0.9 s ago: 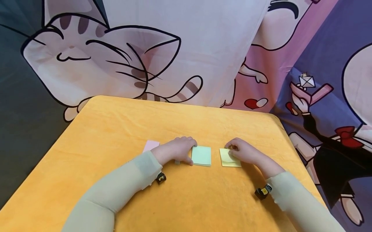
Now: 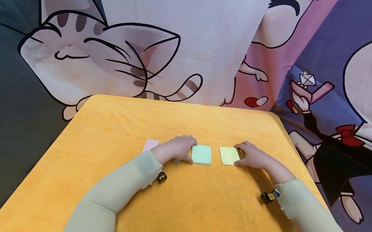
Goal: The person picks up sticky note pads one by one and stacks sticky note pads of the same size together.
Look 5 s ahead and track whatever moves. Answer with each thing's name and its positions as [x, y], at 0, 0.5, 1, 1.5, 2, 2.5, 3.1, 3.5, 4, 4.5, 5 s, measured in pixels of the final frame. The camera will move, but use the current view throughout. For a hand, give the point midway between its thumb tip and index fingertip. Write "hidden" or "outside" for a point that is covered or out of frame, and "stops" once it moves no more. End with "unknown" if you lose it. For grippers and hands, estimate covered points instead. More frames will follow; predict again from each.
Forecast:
yellow square sticky note pad: [230, 156] [231, 156] [230, 154] [224, 150] [211, 154] [205, 154] [203, 154] stops
right hand: [235, 156] [237, 153] [239, 147] [231, 146] [218, 148] [212, 148] [210, 148] stops

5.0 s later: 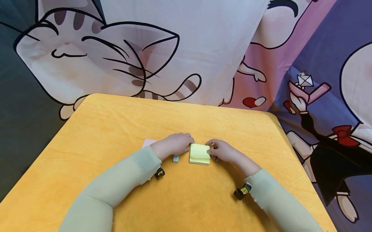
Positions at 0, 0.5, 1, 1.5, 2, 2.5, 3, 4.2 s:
right hand: [206, 149] [206, 149] [206, 149] [206, 149] [209, 150] [210, 159] stops

